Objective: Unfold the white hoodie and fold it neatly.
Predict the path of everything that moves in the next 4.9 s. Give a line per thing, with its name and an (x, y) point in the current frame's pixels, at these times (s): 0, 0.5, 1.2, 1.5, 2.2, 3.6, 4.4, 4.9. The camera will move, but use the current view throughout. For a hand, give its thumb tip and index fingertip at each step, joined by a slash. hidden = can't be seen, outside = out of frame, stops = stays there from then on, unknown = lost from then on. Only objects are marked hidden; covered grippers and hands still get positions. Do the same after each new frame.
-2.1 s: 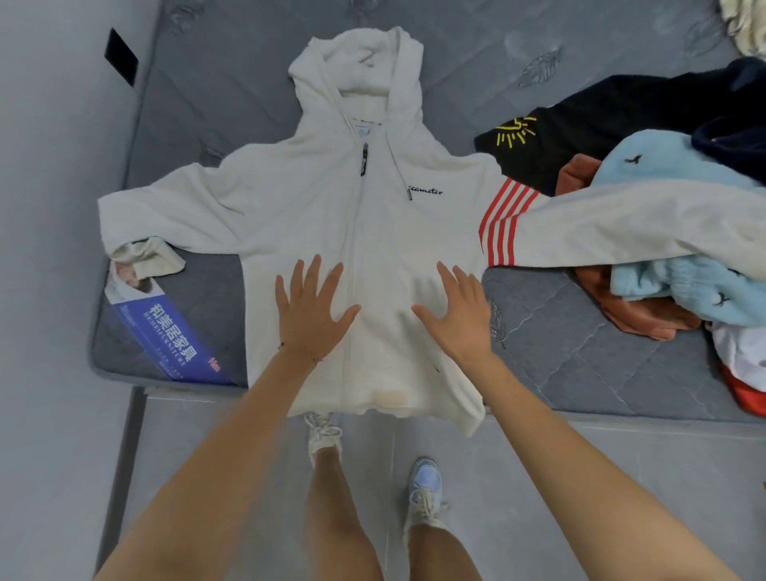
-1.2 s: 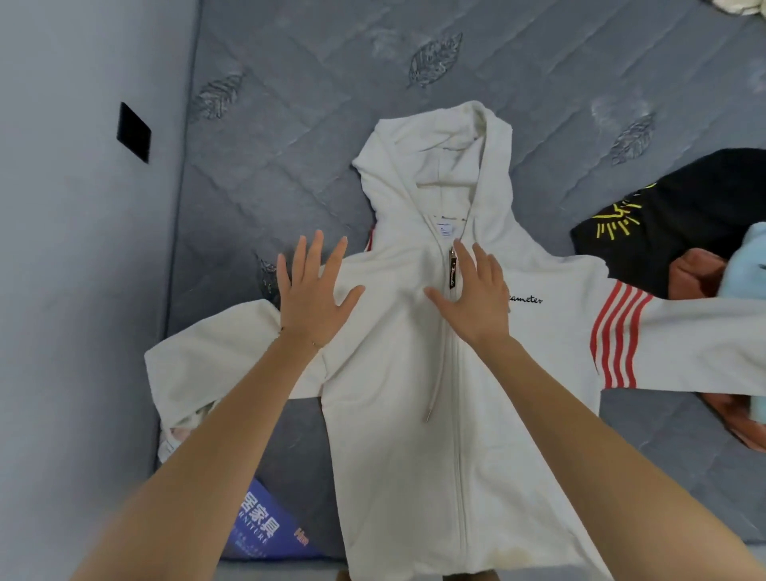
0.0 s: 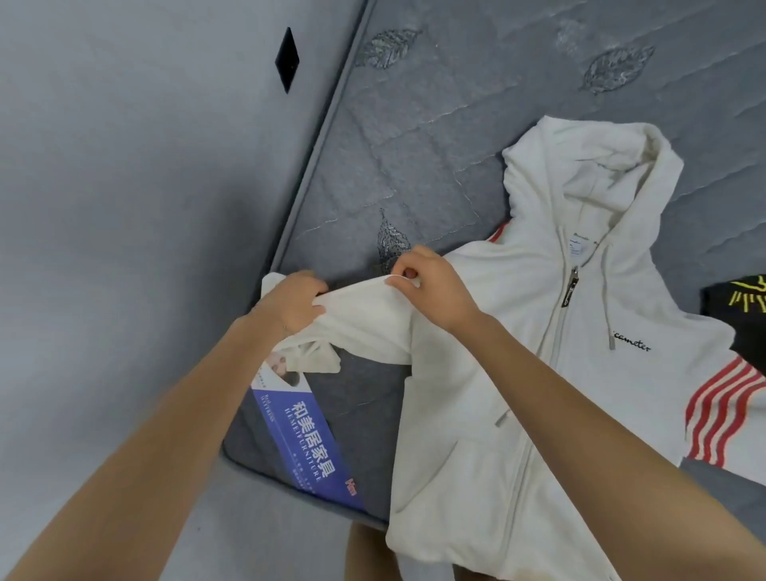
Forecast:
white zip hoodie with red stripes: (545, 371) (538, 376) (527, 392) (518, 401) (534, 392) (557, 362) (590, 375) (590, 375)
left hand: (326, 305)/(325, 294) (315, 298)/(311, 301) (250, 314)/(249, 321) (254, 351)/(242, 341) (334, 285)/(339, 287) (584, 366)/(591, 333) (708, 401)/(697, 351) outside
right hand: (391, 278)/(398, 281) (318, 309)/(313, 255) (301, 317)/(304, 286) (266, 330)/(279, 320) (353, 283)/(350, 279) (672, 369)/(668, 371) (735, 413)/outside outside

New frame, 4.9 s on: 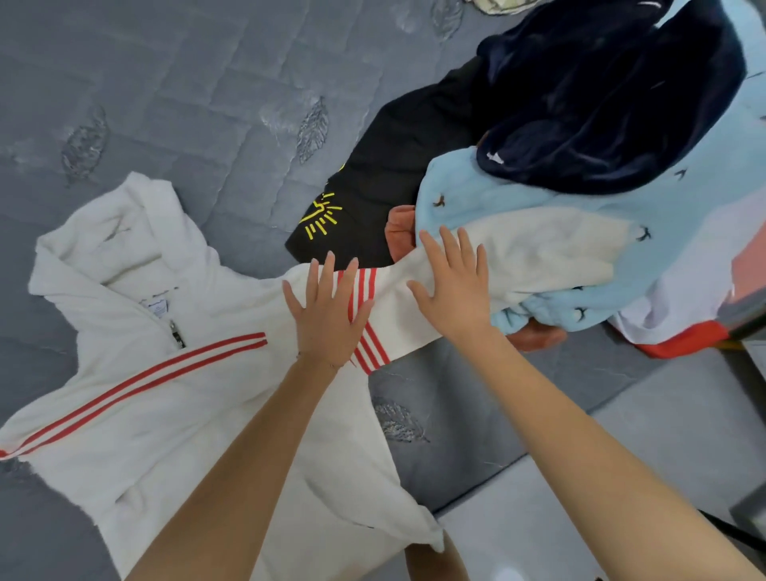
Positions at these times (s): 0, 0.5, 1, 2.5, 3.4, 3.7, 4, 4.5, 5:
white zip hoodie with red stripes: (221, 401) (221, 401) (226, 397) (210, 404) (187, 398) (183, 384) (187, 383) (162, 377) (145, 376)
left hand: (373, 296)/(349, 258) (436, 268)/(408, 236) (463, 269)/(431, 237) (67, 440)/(66, 456) (103, 334)/(60, 319) (64, 301)/(39, 305) (38, 284)/(64, 290) (28, 250)/(35, 240) (6, 258)/(28, 253)
right hand: (412, 274)/(427, 227) (520, 232)/(539, 193) (533, 237)/(562, 244) (210, 387)/(219, 342) (157, 296)/(167, 243) (149, 235)/(191, 203) (150, 207)/(182, 210) (139, 201)/(142, 209) (137, 198)/(118, 202)

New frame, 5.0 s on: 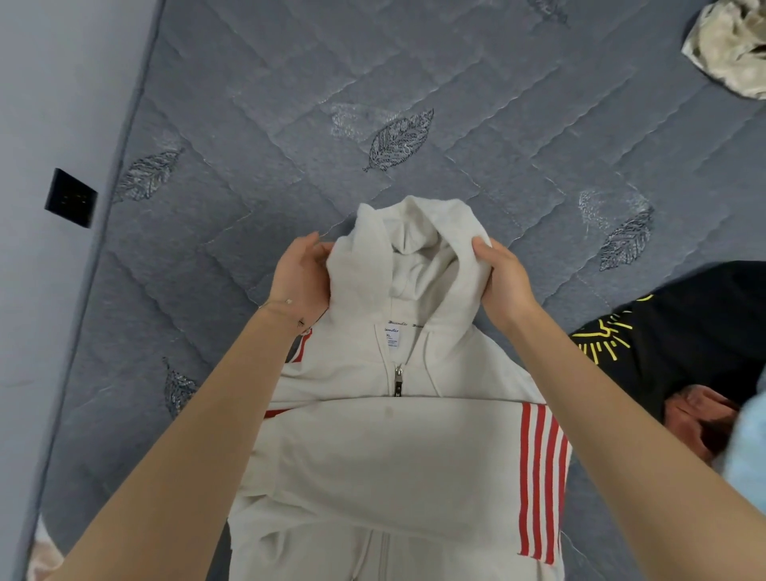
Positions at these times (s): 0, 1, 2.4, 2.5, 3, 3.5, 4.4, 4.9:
white zip hoodie with red stripes: (393, 449) (398, 459) (390, 542) (388, 540) (391, 540) (391, 540) (391, 540) (386, 556)
left hand: (323, 238)/(350, 248) (389, 243)/(409, 267) (381, 550)/(389, 502) (382, 549)/(388, 501) outside/(347, 546) outside outside outside
right hand: (472, 244)/(454, 240) (446, 253)/(438, 268) (418, 551)/(411, 538) (413, 546)/(406, 521) outside/(437, 561) outside outside outside

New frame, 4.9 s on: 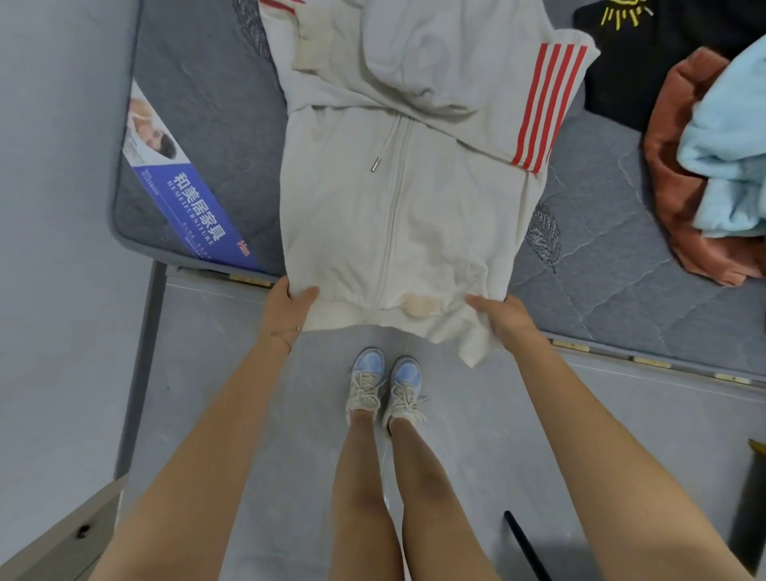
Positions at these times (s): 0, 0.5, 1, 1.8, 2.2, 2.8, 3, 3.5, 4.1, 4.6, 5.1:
white zip hoodie with red stripes: (407, 150) (419, 121) (421, 79) (427, 73) (420, 77) (423, 78) (424, 77) (424, 73) (428, 72) (421, 77) (421, 62)
left hand: (314, 289)/(306, 279) (340, 159)/(340, 159) (311, 26)/(316, 28) outside outside outside outside outside (439, 10)/outside (462, 57)/(459, 22) (414, 48)/(410, 19)
right hand: (466, 299)/(474, 298) (474, 185)/(471, 185) (522, 53)/(512, 61) outside outside outside outside outside (539, 49)/(578, 50) (524, 63)/(549, 94) (540, 2)/outside

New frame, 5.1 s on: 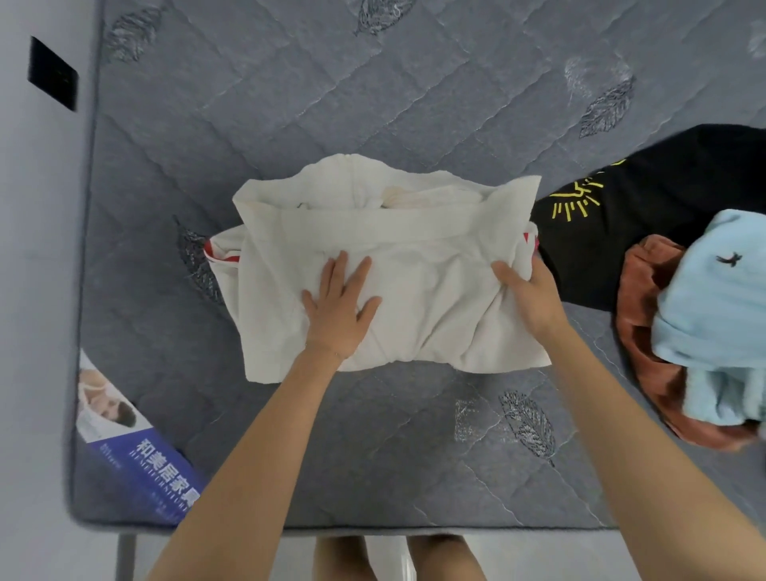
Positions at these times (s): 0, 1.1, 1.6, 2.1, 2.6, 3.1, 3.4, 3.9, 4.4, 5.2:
white zip hoodie with red stripes: (383, 273) (307, 269) (297, 265) (302, 269) (369, 297) (384, 319) (380, 318) (370, 323) (255, 370) (210, 416)
left hand: (375, 294)/(366, 260) (245, 306)/(233, 289) (273, 283)/(247, 242) (316, 302)/(278, 260) (289, 324)/(274, 316) (297, 298)/(261, 274) (315, 335)/(291, 334) (299, 335)/(297, 336) (122, 436)/(145, 406) (80, 463)/(102, 449)
right hand: (494, 258)/(501, 240) (305, 259)/(307, 236) (285, 244)/(309, 197) (310, 220)/(375, 170) (416, 291)/(449, 280) (428, 363)/(501, 353) (417, 321)/(491, 303) (427, 334)/(440, 330) (314, 404)/(326, 388) (244, 460)/(252, 457)

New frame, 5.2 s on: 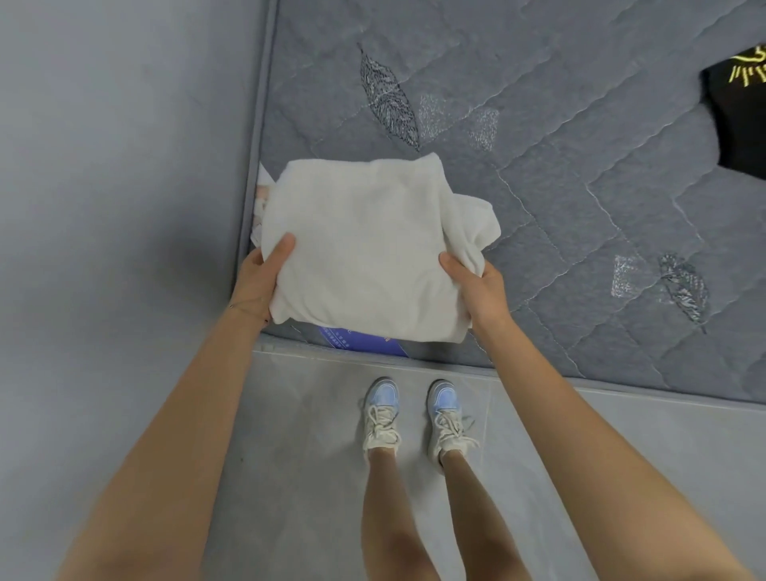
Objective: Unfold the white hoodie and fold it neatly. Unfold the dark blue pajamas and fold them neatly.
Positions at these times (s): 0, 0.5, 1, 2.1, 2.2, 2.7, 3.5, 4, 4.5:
white zip hoodie with red stripes: (371, 249) (374, 250) (378, 234) stops
left hand: (295, 236)/(297, 243) (309, 227)/(266, 196) (652, 167)/(592, 36) outside outside outside outside outside outside
right hand: (440, 259)/(447, 258) (454, 256)/(506, 229) outside outside outside outside outside outside outside

